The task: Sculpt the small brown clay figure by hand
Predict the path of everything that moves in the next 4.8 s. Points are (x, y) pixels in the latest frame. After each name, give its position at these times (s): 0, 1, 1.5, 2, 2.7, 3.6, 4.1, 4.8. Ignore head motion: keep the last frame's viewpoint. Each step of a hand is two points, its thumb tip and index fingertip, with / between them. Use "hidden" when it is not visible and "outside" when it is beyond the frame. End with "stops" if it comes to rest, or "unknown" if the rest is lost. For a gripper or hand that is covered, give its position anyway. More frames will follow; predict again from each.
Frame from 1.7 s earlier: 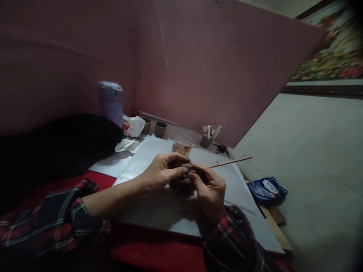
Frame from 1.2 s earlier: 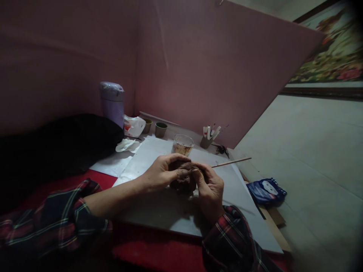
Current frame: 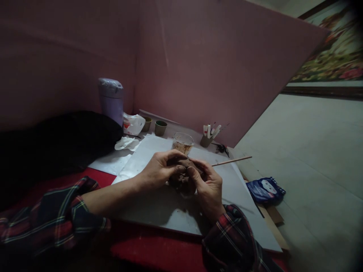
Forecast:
left hand: (186, 167)/(188, 161) (186, 160)/(185, 158) (189, 173)/(194, 156) (187, 166)/(190, 162) (190, 176)/(191, 158) (190, 172)/(191, 162) (194, 169)/(194, 167) (190, 157)/(189, 162)
right hand: (189, 168)/(189, 160) (188, 170)/(191, 158) (191, 167)/(189, 165) (199, 166)/(193, 162) (196, 163)/(192, 165) (196, 166)/(194, 164) (195, 166)/(193, 165) (198, 164)/(195, 164)

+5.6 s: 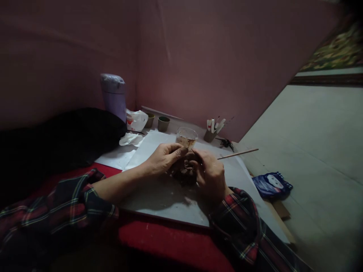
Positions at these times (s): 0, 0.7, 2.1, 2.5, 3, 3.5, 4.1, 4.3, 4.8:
left hand: (192, 148)/(190, 157) (188, 153)/(185, 159) (192, 154)/(187, 156) (187, 144)/(190, 152) (190, 152)/(190, 154) (193, 167)/(193, 157) (192, 156)/(190, 154) (195, 163)/(194, 150) (194, 163)/(193, 156)
right hand: (193, 162)/(191, 150) (193, 163)/(188, 158) (192, 163)/(187, 156) (194, 162)/(188, 159) (195, 161)/(189, 158) (201, 157)/(191, 153) (195, 161)/(190, 158) (200, 158)/(193, 159) (201, 159)/(197, 156)

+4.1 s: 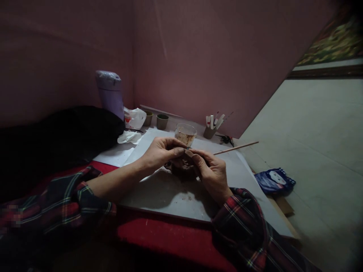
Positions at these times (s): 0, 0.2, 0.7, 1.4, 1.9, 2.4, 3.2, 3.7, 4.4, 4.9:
left hand: (190, 150)/(188, 149) (193, 157)/(192, 144) (192, 157)/(191, 150) (185, 158)/(188, 151) (188, 160)/(189, 154) (192, 153)/(191, 159) (192, 152)/(193, 148) (191, 157)/(192, 145) (190, 159)/(188, 142) (193, 161)/(189, 148)
right hand: (193, 155)/(188, 152) (198, 151)/(191, 153) (199, 153)/(195, 150) (192, 158)/(190, 151) (193, 160)/(189, 151) (196, 158)/(189, 155) (197, 154)/(197, 148) (192, 156)/(189, 149) (185, 162)/(189, 146) (191, 162)/(189, 151)

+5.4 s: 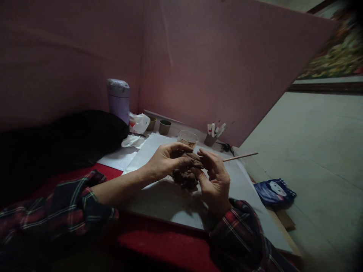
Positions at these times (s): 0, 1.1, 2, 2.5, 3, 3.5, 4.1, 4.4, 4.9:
left hand: (195, 161)/(193, 152) (194, 157)/(190, 151) (195, 159)/(192, 151) (194, 160)/(190, 155) (194, 164)/(194, 142) (196, 167)/(195, 157) (196, 167)/(196, 160) (194, 167)/(195, 158) (196, 168)/(194, 156)
right hand: (195, 168)/(200, 151) (194, 168)/(202, 153) (193, 168)/(202, 151) (198, 164)/(197, 159) (201, 164)/(200, 157) (199, 165)/(194, 156) (197, 166)/(192, 158) (196, 167)/(191, 161) (199, 164)/(193, 162)

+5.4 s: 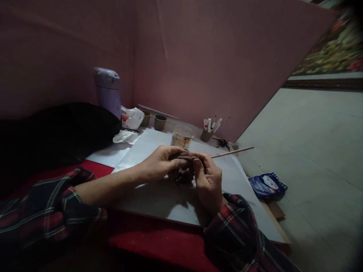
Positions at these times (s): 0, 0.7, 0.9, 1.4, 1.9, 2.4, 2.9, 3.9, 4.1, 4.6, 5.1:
left hand: (193, 162)/(194, 159) (194, 160)/(192, 161) (193, 160)/(191, 160) (192, 162)/(189, 152) (185, 157)/(185, 152) (185, 158)/(188, 155) (184, 156)/(187, 153) (182, 154)/(184, 150) (180, 153)/(183, 148) (179, 153)/(184, 147) (184, 145)/(183, 144)
right hand: (194, 160)/(189, 156) (190, 162)/(189, 154) (190, 162)/(188, 154) (194, 158)/(192, 151) (188, 160)/(189, 152) (186, 162)/(185, 156) (186, 163)/(186, 153) (187, 161)/(187, 155) (187, 161)/(186, 155) (185, 163)/(185, 155) (197, 156)/(193, 151)

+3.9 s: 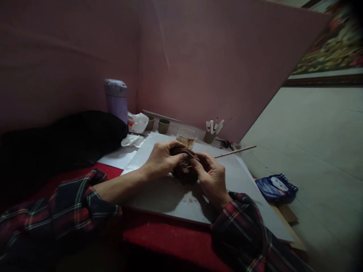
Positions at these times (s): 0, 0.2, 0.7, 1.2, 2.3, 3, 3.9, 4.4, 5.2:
left hand: (187, 154)/(188, 150) (185, 153)/(187, 148) (184, 153)/(188, 148) (188, 145)/(187, 144) (193, 159)/(194, 150) (192, 157)/(193, 152) (193, 152)/(196, 151) (198, 167)/(201, 151) (199, 167)/(200, 159)
right hand: (191, 160)/(191, 155) (191, 161)/(191, 154) (189, 162)/(190, 155) (200, 155)/(197, 151) (188, 165)/(191, 153) (185, 167)/(188, 154) (185, 164)/(187, 158) (187, 167)/(187, 158) (187, 167)/(187, 162)

